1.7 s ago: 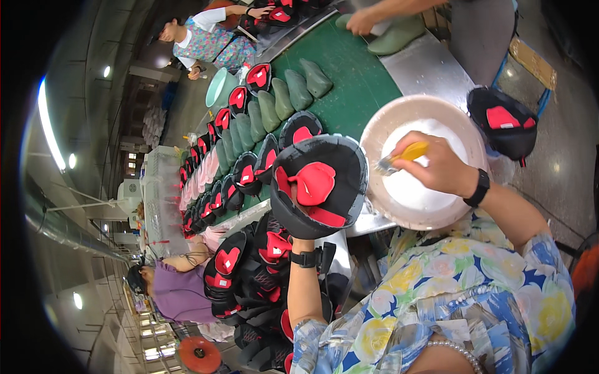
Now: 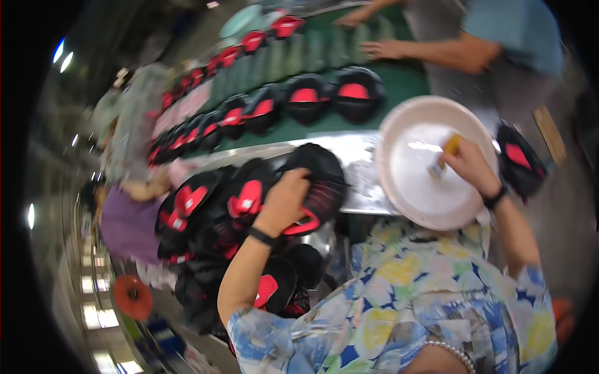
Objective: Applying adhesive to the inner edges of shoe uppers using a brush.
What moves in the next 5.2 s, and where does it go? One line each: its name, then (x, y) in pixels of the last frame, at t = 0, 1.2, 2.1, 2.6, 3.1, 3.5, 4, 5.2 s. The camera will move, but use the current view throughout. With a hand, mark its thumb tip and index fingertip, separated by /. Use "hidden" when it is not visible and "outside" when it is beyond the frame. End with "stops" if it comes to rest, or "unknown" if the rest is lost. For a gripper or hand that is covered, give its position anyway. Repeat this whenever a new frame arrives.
yellow-handled brush: (446, 155) (438, 120) (427, 158) (413, 140) (428, 144) (403, 182) (451, 160) (460, 138)
black and red shoe upper: (314, 187) (446, 145) (462, 203) (462, 200) (438, 182) (377, 136) (371, 94) (408, 80)
left hand: (305, 199)/(312, 182) (331, 127)/(312, 102) (345, 168)/(351, 144) (350, 168)/(352, 145) (324, 149)/(322, 130) (292, 123)/(300, 119) (331, 106)/(329, 99) (305, 184)/(312, 156)
right hand: (443, 156)/(450, 153) (433, 121)/(445, 120) (421, 178)/(430, 163) (408, 153)/(416, 140) (424, 156)/(431, 145) (400, 197)/(406, 186) (449, 162)/(454, 156) (458, 140)/(462, 140)

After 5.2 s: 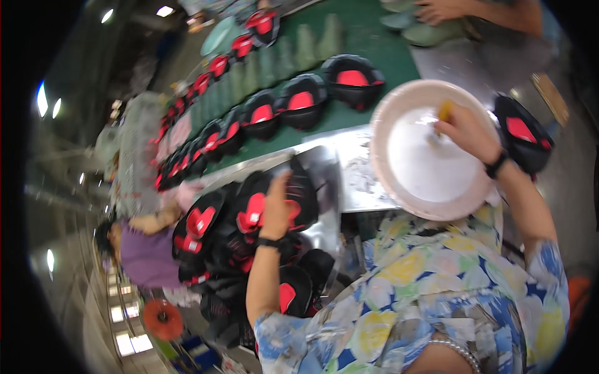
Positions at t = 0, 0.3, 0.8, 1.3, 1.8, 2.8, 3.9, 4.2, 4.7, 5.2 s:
yellow-handled brush: (440, 122) (399, 173) (413, 100) (419, 119) (424, 131) (405, 132) (444, 137) (449, 148) (459, 149) (457, 149)
black and red shoe upper: (295, 196) (290, 186) (443, 186) (424, 135) hidden hidden hidden (360, 101) (378, 88) (375, 85)
left hand: (292, 200)/(292, 172) (265, 172)/(254, 156) (318, 150)/(308, 117) (305, 133)/(301, 118) unknown
right hand: (437, 124)/(444, 123) (407, 186)/(405, 175) (413, 113)/(419, 102) (415, 115)/(423, 115) (420, 137)/(424, 123) (402, 143)/(406, 130) (441, 142)/(444, 137) (448, 148)/(451, 143) (460, 146)/(461, 140) (457, 146)/(458, 141)

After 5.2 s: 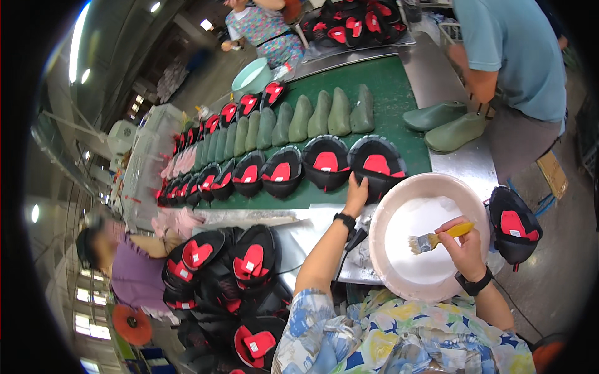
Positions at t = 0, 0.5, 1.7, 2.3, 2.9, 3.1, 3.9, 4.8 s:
yellow-handled brush: (442, 237) (455, 219) (449, 226) (427, 225) (429, 231) (425, 235) (411, 225) (447, 187)
black and red shoe upper: (377, 166) (357, 181) stops
black and red shoe upper: (253, 257) (251, 251) (317, 250) stops
black and red shoe upper: hidden hidden (239, 248) (239, 248) (239, 248) (239, 248) (239, 240) (366, 216)
left hand: (367, 177)/(357, 169) (279, 216)/(253, 204) (307, 264)/(315, 236) (295, 284)/(288, 264) (245, 250)/(246, 240) (268, 260)/(253, 236) (225, 246)/(221, 235) (343, 203)/(347, 194)
right hand: (442, 235)/(444, 230) (459, 212)/(460, 209) (450, 223)/(453, 217) (425, 224)/(430, 220) (428, 230)/(432, 223) (424, 234)/(429, 228) (406, 231)/(413, 225) (442, 193)/(453, 186)

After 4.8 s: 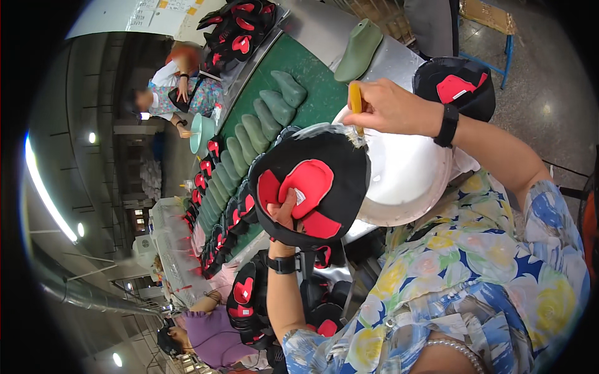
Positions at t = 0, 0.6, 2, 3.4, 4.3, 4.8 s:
yellow-handled brush: (357, 112) (360, 156) (348, 144) (425, 131) (412, 118) (393, 127)
black and red shoe upper: (325, 231) (325, 231) (325, 231) (325, 231) (329, 211) (311, 199)
black and red shoe upper: (310, 187) (308, 172) (344, 200) (331, 129) (309, 132) (309, 132)
left hand: (297, 189)/(297, 179) (291, 194)/(280, 180) (325, 191)/(321, 177) (335, 156)/(329, 151) (321, 216)/(307, 199) (287, 202)/(273, 187)
right hand: (353, 121)/(363, 107) (352, 155)/(363, 150) (349, 156)/(351, 144) (422, 128)/(423, 123) (408, 121)/(414, 115) (399, 140)/(396, 132)

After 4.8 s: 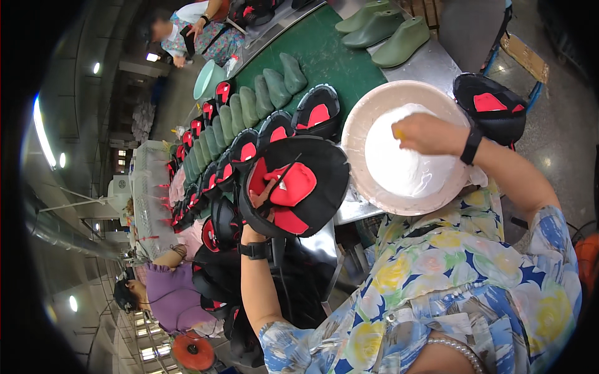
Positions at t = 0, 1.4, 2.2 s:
yellow-handled brush: (401, 135) (389, 121) (386, 127)
black and red shoe upper: (295, 185) (323, 171) (356, 194)
left hand: (268, 182)/(258, 163) (313, 164)/(303, 144) (353, 178)/(345, 155)
right hand: (403, 149)/(402, 140) (390, 123)/(392, 114) (383, 138)/(390, 124)

